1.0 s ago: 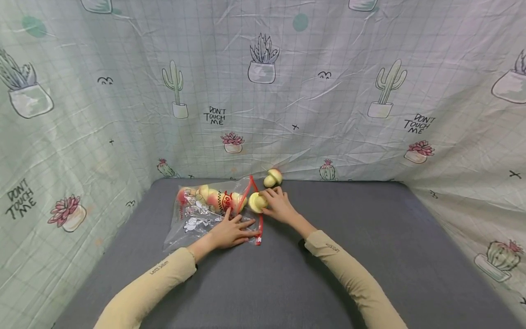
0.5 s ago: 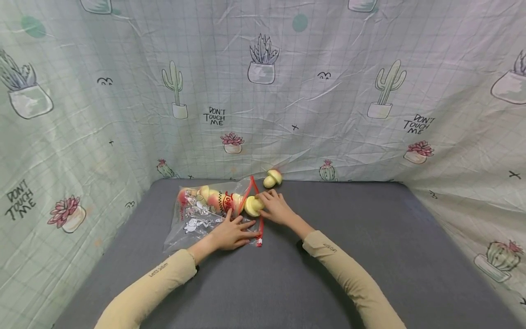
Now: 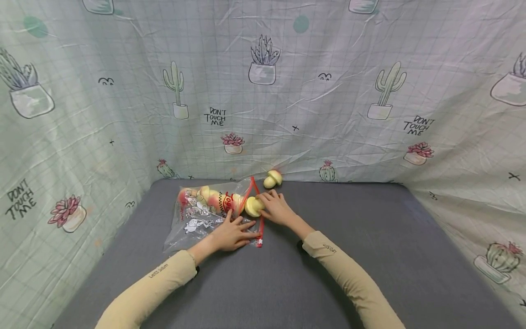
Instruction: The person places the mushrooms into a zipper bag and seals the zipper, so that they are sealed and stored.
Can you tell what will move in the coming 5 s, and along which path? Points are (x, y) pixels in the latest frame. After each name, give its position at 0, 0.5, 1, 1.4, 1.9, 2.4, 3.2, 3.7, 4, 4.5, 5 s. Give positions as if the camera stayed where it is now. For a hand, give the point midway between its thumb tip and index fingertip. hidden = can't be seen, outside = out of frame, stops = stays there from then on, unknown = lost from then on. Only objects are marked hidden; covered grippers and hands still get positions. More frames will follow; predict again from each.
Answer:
yellow and red toy mushroom: (254, 207) (256, 205) (254, 204) (255, 204) (253, 203) (252, 203) (252, 203) (252, 203) (251, 203) (249, 200) (245, 199)

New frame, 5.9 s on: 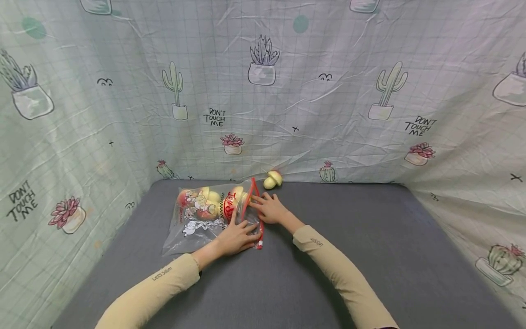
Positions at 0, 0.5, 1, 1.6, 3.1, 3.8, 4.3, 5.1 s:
right hand: (250, 209) (253, 207) (256, 206) (264, 202) (272, 181) (270, 183) (274, 187) (275, 188)

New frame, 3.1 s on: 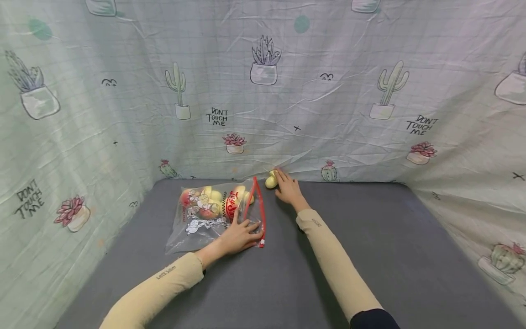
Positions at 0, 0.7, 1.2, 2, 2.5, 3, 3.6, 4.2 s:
yellow and red toy mushroom: (274, 179) (275, 181) (277, 185) (279, 187) (282, 188) (282, 192) (280, 195) (277, 199)
right hand: (273, 181) (272, 182) (276, 186) (276, 188) (280, 190) (277, 194) (272, 198) (270, 201)

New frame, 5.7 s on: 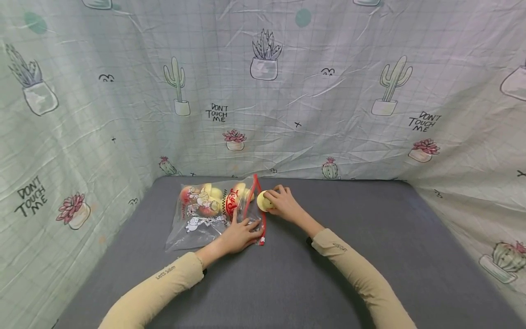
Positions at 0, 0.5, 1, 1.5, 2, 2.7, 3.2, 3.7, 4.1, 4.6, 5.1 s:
yellow and red toy mushroom: (265, 201) (258, 203) (257, 202) (259, 202) (260, 202) (255, 202) (252, 202) (249, 203) stops
right hand: (263, 204) (256, 205) (256, 203) (263, 202) (266, 202) (259, 202) (253, 203) (252, 203) (254, 204) (256, 211) (254, 209)

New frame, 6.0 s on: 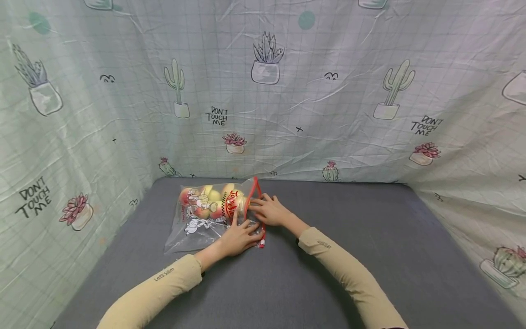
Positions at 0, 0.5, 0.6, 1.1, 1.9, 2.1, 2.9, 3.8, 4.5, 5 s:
left hand: (260, 240) (260, 240) (260, 240) (260, 240) (261, 241) (262, 241) (256, 246) (251, 244) (249, 245) (244, 237)
right hand: (249, 212) (249, 213) (248, 212) (251, 213) (267, 209) (274, 213) (272, 238) (261, 246) (261, 248) (257, 242)

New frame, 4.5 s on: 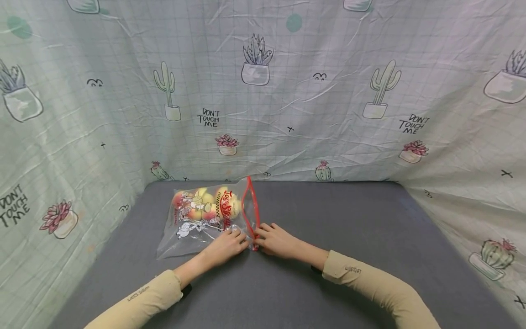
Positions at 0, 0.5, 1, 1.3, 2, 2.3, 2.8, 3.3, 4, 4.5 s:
left hand: (242, 246) (238, 238) (239, 237) (245, 237) (250, 238) (250, 238) (250, 238) (250, 237) stops
right hand: (255, 249) (251, 242) (251, 237) (252, 236) (252, 237) (252, 236) (251, 237) (250, 234) stops

